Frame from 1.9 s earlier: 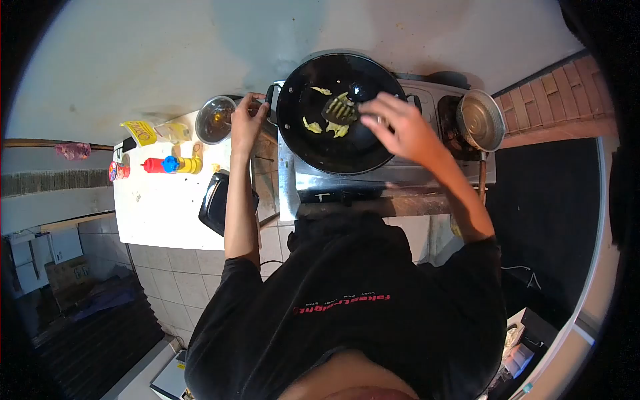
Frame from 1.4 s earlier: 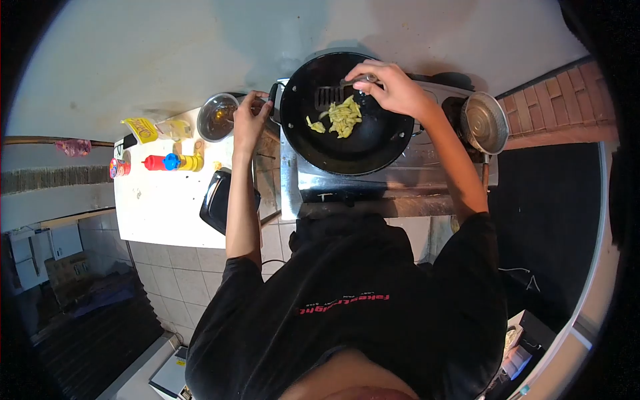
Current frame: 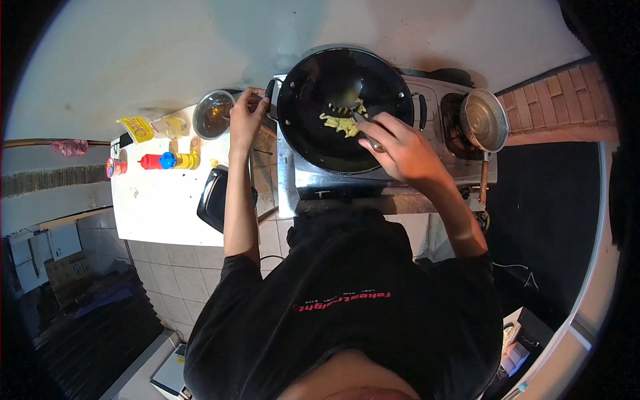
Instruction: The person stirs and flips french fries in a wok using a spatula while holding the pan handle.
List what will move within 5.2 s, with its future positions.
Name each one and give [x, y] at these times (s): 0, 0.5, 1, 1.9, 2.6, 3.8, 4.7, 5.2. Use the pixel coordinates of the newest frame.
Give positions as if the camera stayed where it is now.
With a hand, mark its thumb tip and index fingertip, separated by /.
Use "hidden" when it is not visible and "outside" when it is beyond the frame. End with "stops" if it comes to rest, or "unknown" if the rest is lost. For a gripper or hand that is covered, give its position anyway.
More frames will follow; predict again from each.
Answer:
slotted spatula with grey handle: [358, 119] [372, 116] [372, 97] [344, 141] [353, 148] [341, 78] [372, 88] [353, 112]
pile of french fries: [344, 120] [345, 99] [339, 103] [319, 126] [338, 103] [337, 109] [341, 116] [327, 123]
right hand: [365, 146]/[364, 129] [378, 139]/[377, 124] [390, 81]/[390, 89] [352, 186]/[347, 169] [356, 184]/[355, 167] [356, 84]/[342, 76] [383, 69]/[389, 71] [369, 137]/[368, 120]

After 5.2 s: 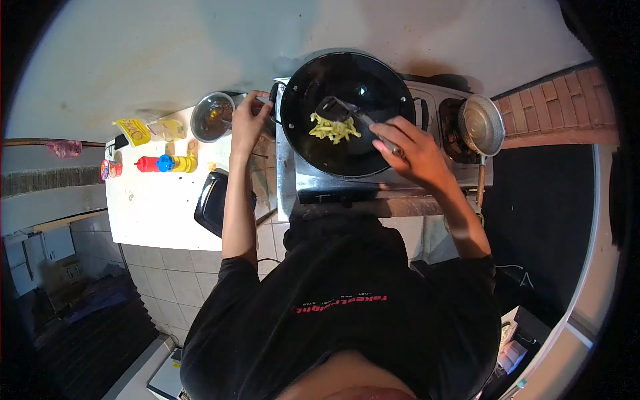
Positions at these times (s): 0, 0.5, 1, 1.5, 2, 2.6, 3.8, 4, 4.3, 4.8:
slotted spatula with grey handle: [361, 118] [371, 121] [387, 108] [360, 105] [352, 148] [401, 111] [362, 153] [379, 155] [385, 163] [369, 180]
pile of french fries: [333, 128] [338, 121] [340, 119] [330, 111] [328, 121] [343, 113] stops
left hand: [270, 104]/[267, 96] [269, 104]/[266, 95] [270, 103]/[267, 95] [270, 104]/[267, 96] [269, 106]/[266, 97] [271, 106]/[266, 97] [228, 134]/[223, 161] [231, 127]/[224, 153] [256, 114]/[257, 124] [265, 110]/[264, 107]
right hand: [376, 143]/[376, 127] [385, 137]/[386, 126] [400, 89]/[407, 93] [375, 111]/[378, 106] [361, 181]/[365, 165] [406, 126]/[413, 116] [376, 184]/[376, 168] [393, 179]/[393, 168] [407, 186]/[404, 183] [380, 215]/[381, 202]

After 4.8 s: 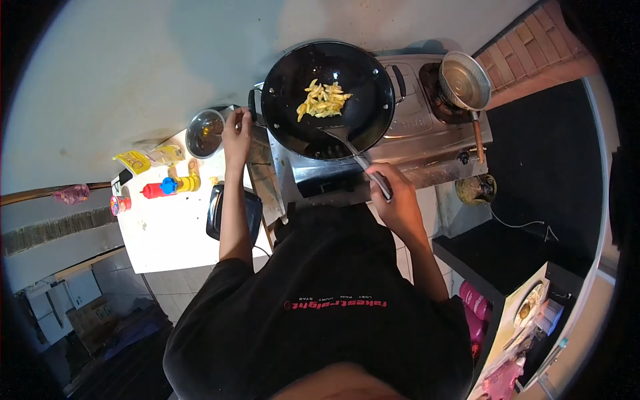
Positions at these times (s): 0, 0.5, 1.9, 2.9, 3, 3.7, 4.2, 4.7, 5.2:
slotted spatula with grey handle: [355, 153] [326, 144] [341, 124] [350, 134] [349, 135] [355, 142] [342, 134] [355, 90] [317, 43]
pile of french fries: [323, 101] [322, 100] [318, 91] [317, 90] [317, 90] [317, 90] [317, 90] [302, 86] [268, 89]
left hand: [248, 113]/[246, 110] [252, 110]/[247, 106] [252, 111]/[247, 108] [219, 96]/[190, 87] [96, 209]/[77, 179] outside outside [207, 155]/[201, 140] [251, 114]/[245, 109]
right hand: [375, 185]/[373, 172] [338, 173]/[341, 155] [347, 151]/[350, 137] [362, 159]/[363, 145] [361, 159]/[362, 145] [368, 168]/[369, 152] [353, 158]/[354, 141] [378, 129]/[378, 108] [339, 44]/[329, 36]

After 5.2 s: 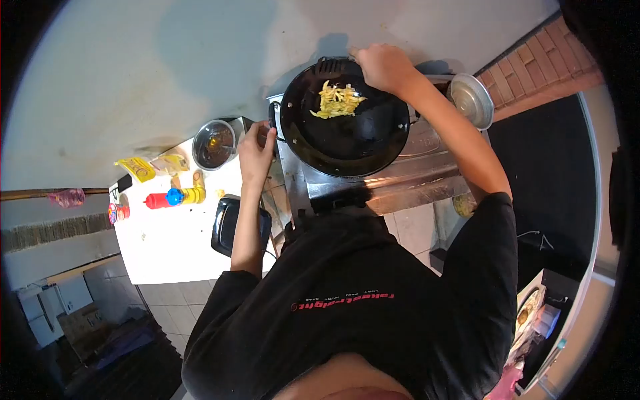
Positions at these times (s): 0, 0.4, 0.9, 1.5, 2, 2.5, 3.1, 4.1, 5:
slotted spatula with grey handle: [345, 62] [356, 72] [349, 102] [372, 158] [358, 133] [358, 128] [365, 116] [382, 105] [376, 83]
pile of french fries: [337, 101] [337, 101] [321, 130] [326, 128] [330, 115] [339, 110] [333, 104] [330, 111] [330, 111]
right hand: [367, 65]/[356, 56] [380, 66]/[372, 63] [376, 94]/[382, 103] [403, 188]/[394, 167] [380, 169]/[378, 152] [375, 152]/[374, 138] [389, 139]/[386, 128] [398, 87]/[393, 84] [407, 90]/[404, 85]

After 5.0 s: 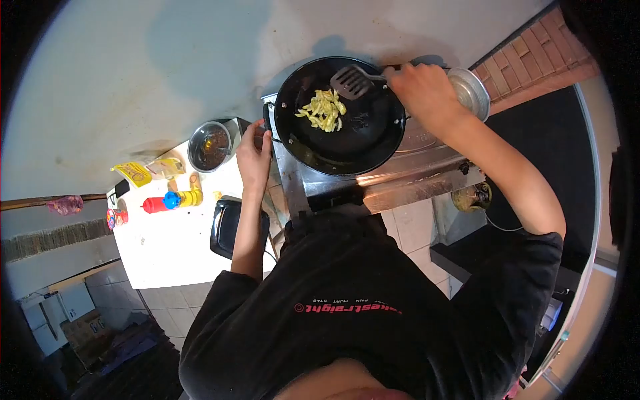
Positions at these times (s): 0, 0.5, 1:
slotted spatula with grey handle: [369, 79] [354, 109] [347, 113]
pile of french fries: [323, 110] [319, 111] [309, 104]
right hand: [402, 85]/[398, 80] [370, 94]/[374, 89] [366, 118]/[371, 117]

